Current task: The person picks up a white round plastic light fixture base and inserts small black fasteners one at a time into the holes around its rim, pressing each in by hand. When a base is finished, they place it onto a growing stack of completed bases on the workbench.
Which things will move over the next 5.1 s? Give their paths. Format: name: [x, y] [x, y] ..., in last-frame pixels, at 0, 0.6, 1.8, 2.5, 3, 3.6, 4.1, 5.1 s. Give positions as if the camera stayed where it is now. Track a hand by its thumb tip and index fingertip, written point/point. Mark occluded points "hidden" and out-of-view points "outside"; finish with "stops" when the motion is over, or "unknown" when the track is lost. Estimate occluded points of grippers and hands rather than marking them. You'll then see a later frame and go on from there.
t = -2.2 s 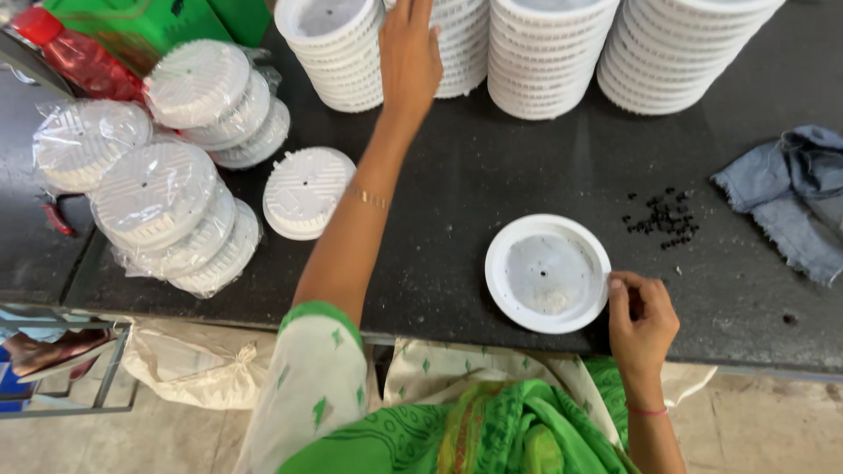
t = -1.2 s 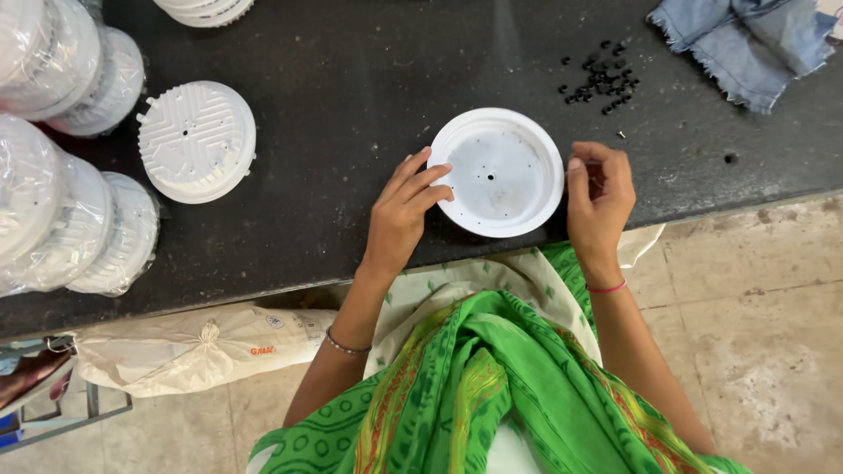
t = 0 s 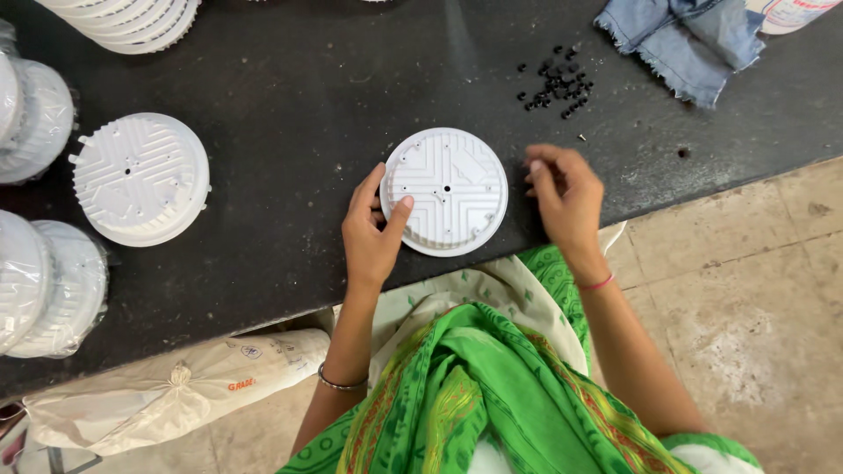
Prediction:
left hand: [407, 200]/[383, 169] [403, 183]/[388, 155] stops
right hand: [538, 162]/[532, 150] [533, 107]/[532, 99] [459, 187]/[455, 178] [457, 192]/[453, 185] [460, 195]/[452, 184] [457, 189]/[451, 176] [460, 189]/[455, 176] [454, 186]/[429, 126]

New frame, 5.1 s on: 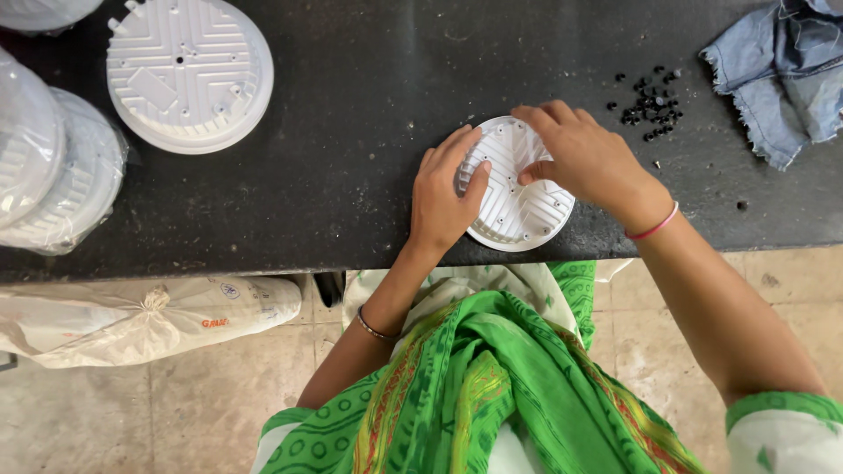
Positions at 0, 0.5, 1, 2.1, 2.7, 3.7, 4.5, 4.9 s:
right hand: [523, 183]/[518, 113] [517, 184]/[513, 106] [508, 188]/[500, 108] [530, 181]/[526, 171] [528, 180]/[524, 168] [527, 192]/[522, 176] [533, 178]/[533, 107] [520, 189]/[513, 104]

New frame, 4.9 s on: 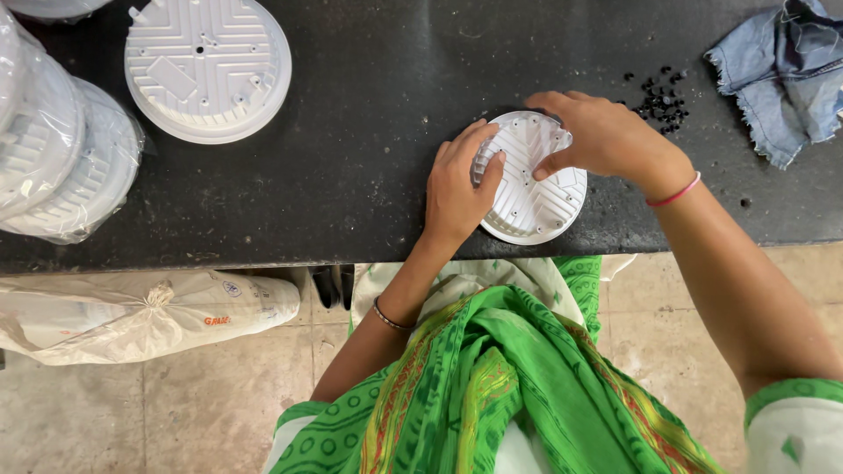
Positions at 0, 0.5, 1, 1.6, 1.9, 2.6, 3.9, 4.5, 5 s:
white round plastic fixture base: [529, 178] [527, 174] [525, 177] [529, 180] [527, 180] [531, 178] [538, 174] [528, 154] [528, 154]
small black plug: [538, 177] [538, 177] [538, 177] [538, 177] [536, 177] [546, 179] [545, 172] [533, 152] [533, 152]
small silver screw: [663, 163] [663, 163] [663, 163] [663, 163] [663, 163] [663, 163] hidden [560, 203] [557, 202]
left hand: [500, 156]/[493, 126] [498, 157]/[489, 117] [497, 157]/[484, 118] [497, 159]/[485, 124] [494, 157]/[479, 121] [491, 154]/[479, 117] [515, 160]/[490, 111] [509, 144]/[481, 102] [510, 144]/[483, 100]
right hand: [537, 182]/[530, 99] [534, 179]/[523, 107] [535, 177]/[536, 100] [566, 190]/[563, 176] [599, 185]/[603, 169] [621, 183]/[622, 175] [636, 190]/[634, 179] [572, 211]/[575, 201] [565, 207]/[569, 195]

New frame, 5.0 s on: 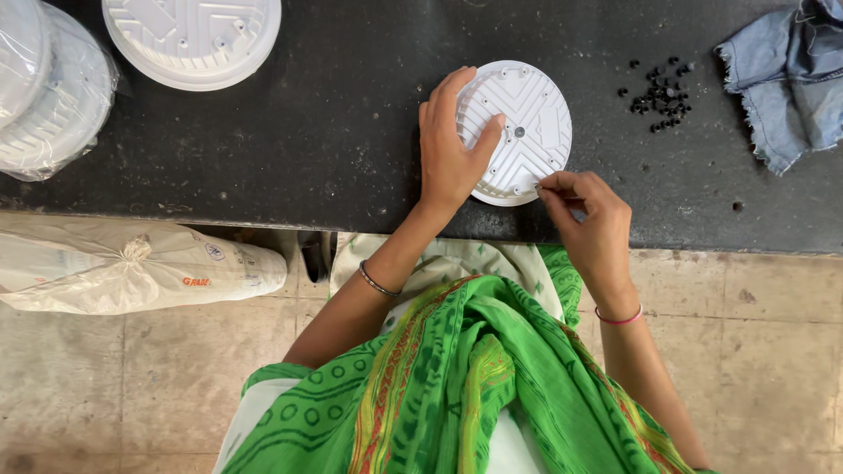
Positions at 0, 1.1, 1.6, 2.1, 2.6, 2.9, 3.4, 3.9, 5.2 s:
small silver screw: [537, 186] [534, 188] [539, 184] [535, 185] [536, 183] [536, 182] [537, 179] [520, 177] hidden
right hand: [545, 191]/[550, 179] [547, 199]/[545, 185] [547, 194]/[552, 182] [538, 191]/[545, 181] [533, 188]/[545, 183] [546, 177]/[554, 173] [542, 188]/[546, 178] [527, 182]/[531, 169] [527, 184]/[529, 173]

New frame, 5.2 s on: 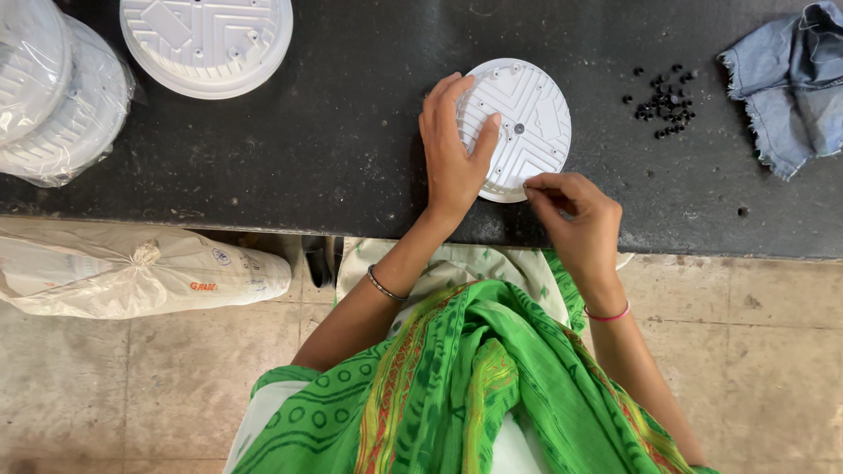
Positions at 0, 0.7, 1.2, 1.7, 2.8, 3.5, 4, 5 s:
white round plastic fixture base: [512, 129] [513, 130] [514, 133] [519, 142] [524, 152] stops
small silver screw: hidden [534, 186] hidden hidden [543, 90] [545, 89] [542, 91] [524, 90]
left hand: [495, 119]/[468, 80] [493, 120]/[468, 82] [495, 122]/[468, 80] [501, 129]/[475, 83] [514, 135]/[486, 82] stops
right hand: [533, 192]/[535, 180] [540, 195]/[544, 184] [527, 191]/[535, 188] [545, 188]/[549, 181] [550, 96]/[550, 86] [552, 96]/[552, 79] [550, 96]/[550, 85] [531, 98]/[533, 82]

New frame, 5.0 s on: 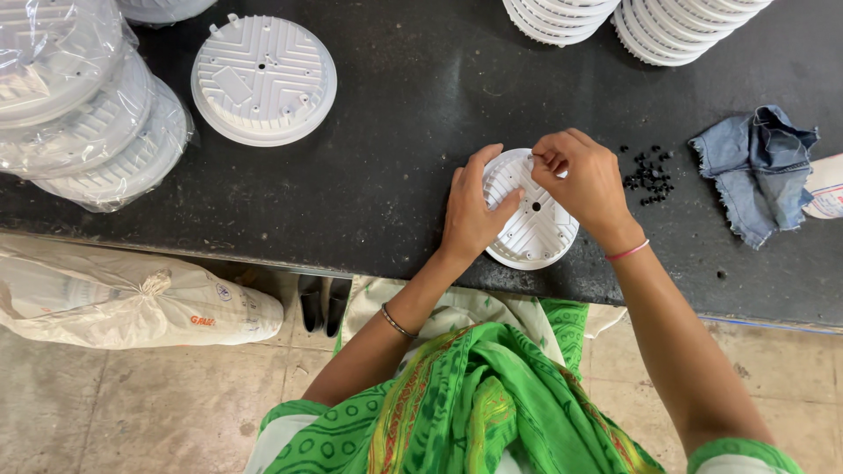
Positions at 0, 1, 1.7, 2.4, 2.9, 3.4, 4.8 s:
white round plastic fixture base: [528, 208] [529, 209] [527, 209] [529, 209] [525, 211] [521, 212] [428, 58]
left hand: [521, 195]/[497, 147] [521, 193]/[496, 146] [519, 194]/[495, 147] [520, 194]/[495, 147] [512, 193]/[491, 149] [509, 191]/[487, 149] [553, 100]/[564, 63]
right hand: [537, 164]/[539, 151] [540, 161]/[538, 148] [543, 164]/[538, 154] [540, 156]/[544, 147] [524, 157]/[533, 155] [536, 157]/[540, 153] [582, 224]/[586, 214]

